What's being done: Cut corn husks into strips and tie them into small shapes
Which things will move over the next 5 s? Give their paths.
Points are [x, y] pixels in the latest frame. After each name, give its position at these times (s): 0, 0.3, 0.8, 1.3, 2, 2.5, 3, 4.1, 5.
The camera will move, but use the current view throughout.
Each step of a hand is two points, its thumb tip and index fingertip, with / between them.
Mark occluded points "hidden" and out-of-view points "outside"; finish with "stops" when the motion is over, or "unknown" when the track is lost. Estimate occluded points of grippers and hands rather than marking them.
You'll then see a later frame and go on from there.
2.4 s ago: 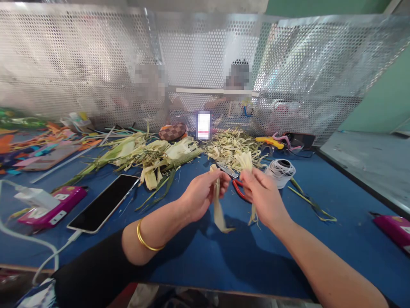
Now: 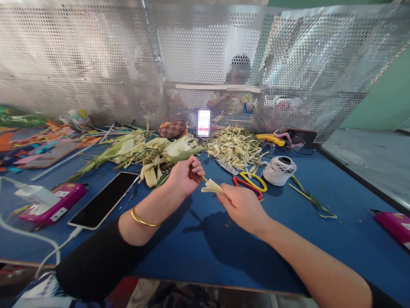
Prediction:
bunch of pale corn husk strips: [212, 187] [213, 185] [229, 173] [225, 183] [224, 183] [228, 185] [217, 181] [209, 181] [233, 185]
left hand: [196, 158]/[192, 160] [181, 148]/[178, 149] [227, 165]/[229, 172] [229, 172]/[231, 183] [232, 170]/[234, 175] [232, 171]/[236, 182] [206, 162]/[207, 167] [183, 140]/[191, 152] [231, 190]/[224, 197]
right hand: [217, 193]/[225, 204] [219, 191]/[228, 206] [233, 176]/[231, 192] [228, 181]/[231, 196] [221, 184]/[220, 195] [222, 179]/[227, 195] [218, 183]/[224, 199] [218, 189]/[225, 202] [234, 187]/[243, 200]

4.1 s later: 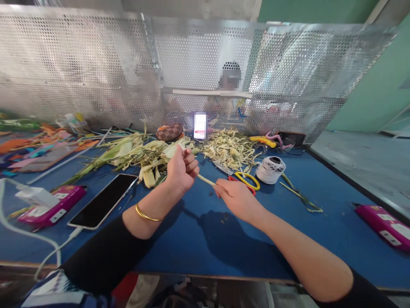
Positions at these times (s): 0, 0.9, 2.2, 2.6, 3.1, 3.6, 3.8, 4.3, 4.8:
bunch of pale corn husk strips: [205, 180] [227, 183] [222, 176] [220, 180] [222, 183] [221, 180] [224, 180] [212, 168] [209, 165]
red and yellow scissors: [238, 177] [238, 177] [238, 177] [238, 177] [238, 177] [238, 177] [238, 177] [237, 178] [207, 188]
left hand: [180, 142]/[188, 152] [225, 187]/[219, 194] [219, 176]/[218, 188] [220, 178]/[216, 191] [219, 184]/[219, 193] [219, 180]/[221, 191] [221, 182]/[221, 191] [209, 170]/[211, 179] [208, 167]/[210, 175]
right hand: [214, 187]/[220, 199] [229, 185]/[237, 196] [231, 170]/[233, 172] [222, 177]/[222, 180] [221, 179]/[225, 183] [224, 180]/[222, 181] [223, 180]/[224, 184] [245, 180]/[249, 182] [221, 194]/[221, 194]

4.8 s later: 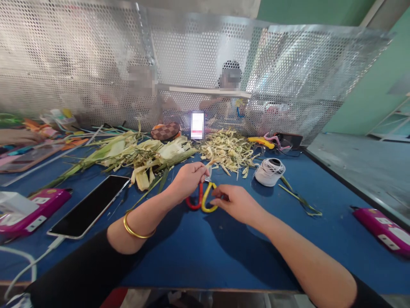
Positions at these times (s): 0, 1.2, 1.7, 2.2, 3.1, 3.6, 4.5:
bunch of pale corn husk strips: [208, 167] [208, 170] [209, 171] [210, 171] [194, 211] [187, 204] [184, 200]
spool of white thread: [270, 172] [270, 172] [270, 172] [270, 172] [251, 176] [249, 176] [272, 175]
left hand: [205, 169]/[208, 178] [206, 173]/[209, 180] [208, 172]/[210, 180] [208, 173]/[210, 180] [215, 188]/[214, 192] [209, 180]/[210, 183] [208, 179]/[206, 180]
right hand: [219, 197]/[219, 197] [257, 178]/[251, 180] [249, 180]/[248, 183] [251, 174]/[251, 178] [207, 220]/[206, 227] [242, 169]/[257, 165] [267, 170]/[269, 160]

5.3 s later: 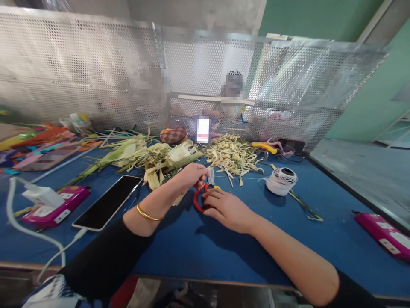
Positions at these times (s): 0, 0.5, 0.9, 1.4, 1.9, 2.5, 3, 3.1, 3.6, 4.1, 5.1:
bunch of pale corn husk strips: [181, 197] [181, 197] [182, 196] [182, 196] [182, 197] [192, 197] [199, 200] [199, 201] [191, 204] [224, 181] [228, 198]
red and yellow scissors: [206, 190] [238, 207] [261, 222] [259, 208] [253, 204] [256, 208] stops
piece of white thread: [231, 177] [232, 175] [225, 176] [221, 175] [219, 175] [215, 178] [223, 180] [223, 180] [225, 180] [228, 177] [227, 184]
left hand: [207, 173]/[209, 177] [208, 172]/[207, 176] [209, 173]/[207, 176] [209, 173]/[207, 176] [210, 174]/[208, 177] [216, 178]/[216, 181] [224, 179]/[221, 184] [224, 178]/[221, 184] [220, 177]/[222, 183] [218, 183]/[218, 193] [219, 197]/[222, 206]
right hand: [205, 212]/[204, 210] [256, 224]/[244, 202] [262, 234]/[253, 211] [260, 199]/[250, 208] [244, 204]/[248, 207] [213, 182]/[211, 181] [220, 181]/[221, 184] [221, 181]/[222, 184] [227, 179]/[228, 185] [236, 173]/[236, 179] [228, 183]/[232, 191]

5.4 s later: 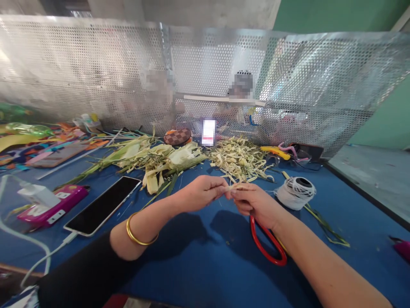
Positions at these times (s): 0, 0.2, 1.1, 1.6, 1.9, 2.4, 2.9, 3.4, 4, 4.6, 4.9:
bunch of pale corn husk strips: [229, 188] [225, 181] [223, 188] [230, 180] [221, 190] [194, 212] [229, 207] [196, 218] [201, 214] [203, 215] [197, 224]
piece of white thread: [230, 187] [226, 185] [224, 187] [230, 188] [223, 190] [225, 181] [217, 222] [224, 185] [225, 190] stops
left hand: [228, 189]/[228, 201] [224, 181]/[225, 191] [218, 191]/[219, 199] [227, 183]/[225, 194] [216, 194]/[217, 204] [221, 179]/[222, 189] [229, 208]/[223, 218] [223, 187]/[223, 191] [224, 190]/[225, 193] [223, 189]/[221, 191] [222, 193]/[222, 188]
right hand: [228, 192]/[233, 198] [226, 191]/[228, 200] [232, 199]/[233, 211] [238, 180]/[242, 188] [225, 195]/[228, 206] [233, 183]/[235, 190] [237, 189]/[241, 200] [232, 183]/[232, 190] [233, 184]/[235, 196] [222, 194]/[223, 198] [225, 192]/[228, 200]

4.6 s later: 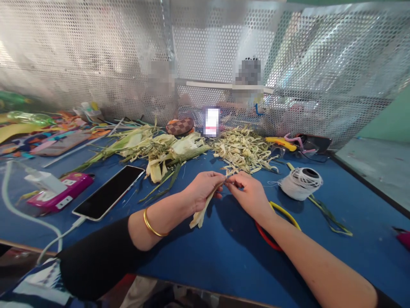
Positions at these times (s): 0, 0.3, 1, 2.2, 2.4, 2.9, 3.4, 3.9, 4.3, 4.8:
bunch of pale corn husk strips: [206, 204] [201, 212] [199, 211] [222, 224] [215, 229] [219, 234] [217, 237] [216, 236] [217, 234] [218, 230]
piece of white thread: [226, 181] [229, 181] [230, 183] [226, 184] [227, 185] [227, 186] [228, 187] [234, 181] [231, 189] [230, 190]
left hand: [227, 179]/[225, 181] [225, 182]/[226, 178] [225, 181]/[226, 186] [226, 183]/[226, 188] [228, 187]/[226, 192] [229, 197]/[229, 200] [229, 199]/[232, 202] [234, 194]/[233, 200] [233, 191]/[229, 198] [229, 191]/[229, 190]
right hand: [226, 183]/[226, 188] [229, 181]/[232, 189] [233, 190]/[234, 193] [230, 191]/[230, 196] [230, 188]/[232, 194] [229, 184]/[231, 189] [229, 185]/[231, 190] [238, 174]/[237, 175] [230, 192]/[233, 194] [230, 198]/[234, 202]

